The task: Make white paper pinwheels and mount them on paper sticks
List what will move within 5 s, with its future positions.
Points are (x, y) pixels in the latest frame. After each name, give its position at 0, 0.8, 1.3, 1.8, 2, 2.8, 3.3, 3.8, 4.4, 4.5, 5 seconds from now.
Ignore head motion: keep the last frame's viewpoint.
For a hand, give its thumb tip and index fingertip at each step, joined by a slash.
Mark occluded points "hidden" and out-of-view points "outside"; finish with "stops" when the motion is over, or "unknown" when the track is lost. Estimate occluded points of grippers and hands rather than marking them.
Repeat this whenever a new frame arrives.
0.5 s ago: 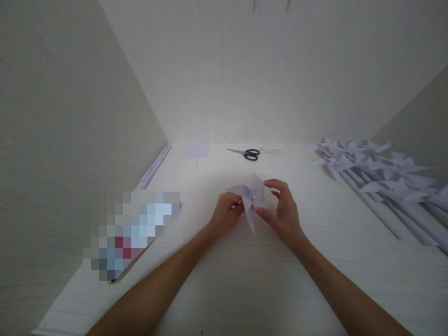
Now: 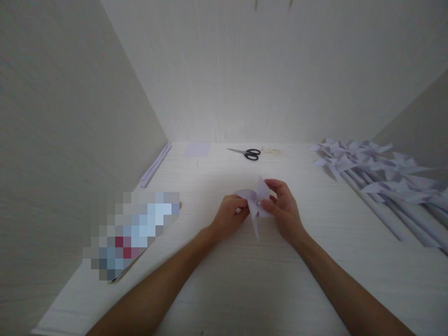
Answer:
left hand: (250, 206)/(250, 219) (254, 208)/(259, 217) (255, 210)/(262, 219) (250, 207)/(256, 218) (245, 203)/(249, 213) (250, 207)/(253, 214) (249, 207)/(253, 215) (248, 206)/(250, 212) (251, 204)/(252, 208) (249, 203)/(252, 207) (250, 207)/(254, 214)
right hand: (261, 200)/(266, 183) (260, 200)/(269, 182) (262, 200)/(276, 183) (266, 197)/(278, 182) (272, 196)/(274, 194) (259, 205)/(258, 205) (258, 206)/(256, 205) (254, 208)/(257, 203) (257, 207)/(259, 201) (259, 204)/(260, 200) (260, 201)/(268, 194)

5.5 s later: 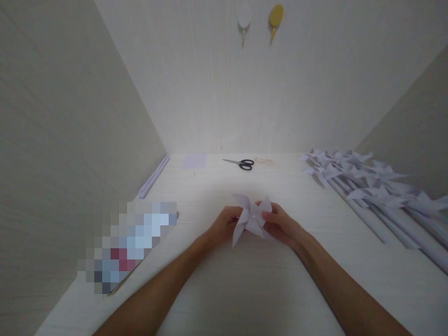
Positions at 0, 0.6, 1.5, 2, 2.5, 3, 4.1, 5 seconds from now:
white paper pinwheel head: (252, 217) (252, 215) (265, 202) (259, 200) (262, 200) (282, 197) (265, 196) (261, 199)
left hand: (255, 220)/(255, 232) (253, 219)/(256, 227) (218, 174)/(217, 181) (171, 165)/(167, 161) unknown
right hand: (260, 214)/(254, 210) (253, 215)/(251, 213) (267, 203)/(268, 199) (261, 202)/(263, 197) (264, 202)/(269, 198) (283, 195)/(280, 197) (267, 198)/(264, 199) (262, 202)/(263, 198)

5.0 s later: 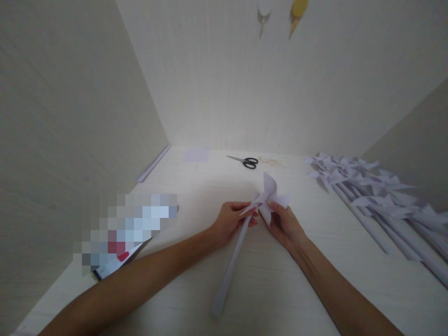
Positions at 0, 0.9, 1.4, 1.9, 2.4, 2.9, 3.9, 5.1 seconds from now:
white paper pinwheel head: (266, 199) (266, 200) (264, 199) (265, 201) (266, 202) (268, 198) (243, 164) (247, 168)
rolled white paper stick: (236, 254) (233, 256) (233, 255) (233, 253) (230, 254) (232, 244) (245, 217) (249, 223)
left hand: (259, 209)/(260, 209) (260, 210)/(260, 213) (260, 209)/(260, 213) (262, 211)/(261, 215) (263, 212)/(261, 218) (262, 208)/(261, 215) (246, 194)/(248, 189) (249, 203)/(249, 202)
right hand: (267, 202)/(268, 198) (265, 204)/(264, 200) (266, 201)/(264, 199) (269, 203)/(262, 198) (269, 204)/(263, 200) (271, 198)/(269, 195) (246, 218)/(253, 217) (242, 220)/(255, 224)

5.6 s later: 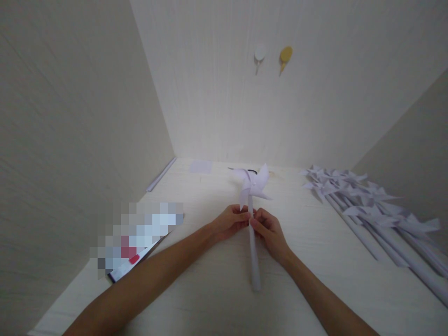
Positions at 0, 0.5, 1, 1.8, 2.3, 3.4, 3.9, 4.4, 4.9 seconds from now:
white paper pinwheel head: (252, 185) (254, 185) (253, 191) (239, 174) (253, 167) (342, 210) stops
rolled white paper stick: (253, 238) (252, 239) (252, 246) (251, 220) (278, 201) (379, 261) (379, 261) (384, 258) (384, 258)
left hand: (253, 216)/(255, 214) (253, 215)/(253, 216) (251, 220)/(248, 220) (248, 205)/(249, 206) (250, 211)/(251, 206) (251, 210)/(251, 207) (251, 210)/(251, 208) (255, 211)/(250, 212) (251, 207)/(245, 211)
right hand: (250, 218)/(258, 226) (252, 217)/(257, 225) (249, 221)/(261, 226) (245, 222)/(255, 224) (281, 210)/(284, 208) (377, 264)/(382, 264) (377, 266)/(380, 262) (357, 238)/(366, 245) (242, 189)/(245, 196)

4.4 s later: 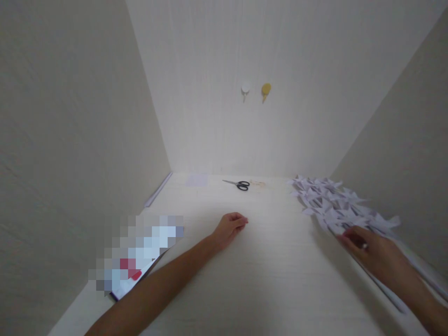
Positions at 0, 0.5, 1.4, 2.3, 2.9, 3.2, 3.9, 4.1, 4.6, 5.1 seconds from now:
square white paper sheet: (197, 180) (197, 180) (197, 180) (198, 181) (198, 182) (199, 181) (235, 162) (245, 175) (235, 214) (232, 242)
left hand: (249, 220)/(246, 221) (246, 215)/(241, 220) (230, 193)/(224, 196) unknown
right hand: (336, 237)/(344, 243) (237, 200)/(241, 206) (241, 199)/(243, 205) (239, 199)/(240, 204) (238, 200)/(240, 205) (237, 200)/(239, 205) (237, 200)/(238, 202) (245, 195)/(238, 197) (239, 213)/(236, 213) (260, 251)/(253, 242)

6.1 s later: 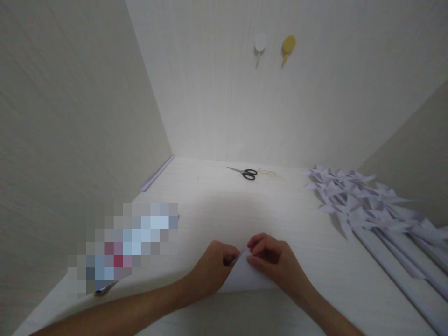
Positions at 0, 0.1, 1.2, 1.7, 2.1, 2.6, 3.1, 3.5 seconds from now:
square white paper sheet: (245, 273) (245, 275) (240, 270) (243, 284) (242, 284) (242, 288) (245, 295) (242, 298)
left hand: (247, 267)/(241, 279) (249, 270)/(245, 283) (235, 234)/(234, 233) (243, 246)/(239, 244) (235, 234)/(239, 242) (236, 235)/(240, 244) (239, 243)/(243, 251) (240, 241)/(246, 252)
right hand: (249, 258)/(253, 262) (248, 258)/(254, 261) (250, 265)/(253, 255) (242, 268)/(255, 282) (243, 269)/(254, 284) (242, 273)/(254, 285) (242, 272)/(252, 284) (238, 266)/(251, 280)

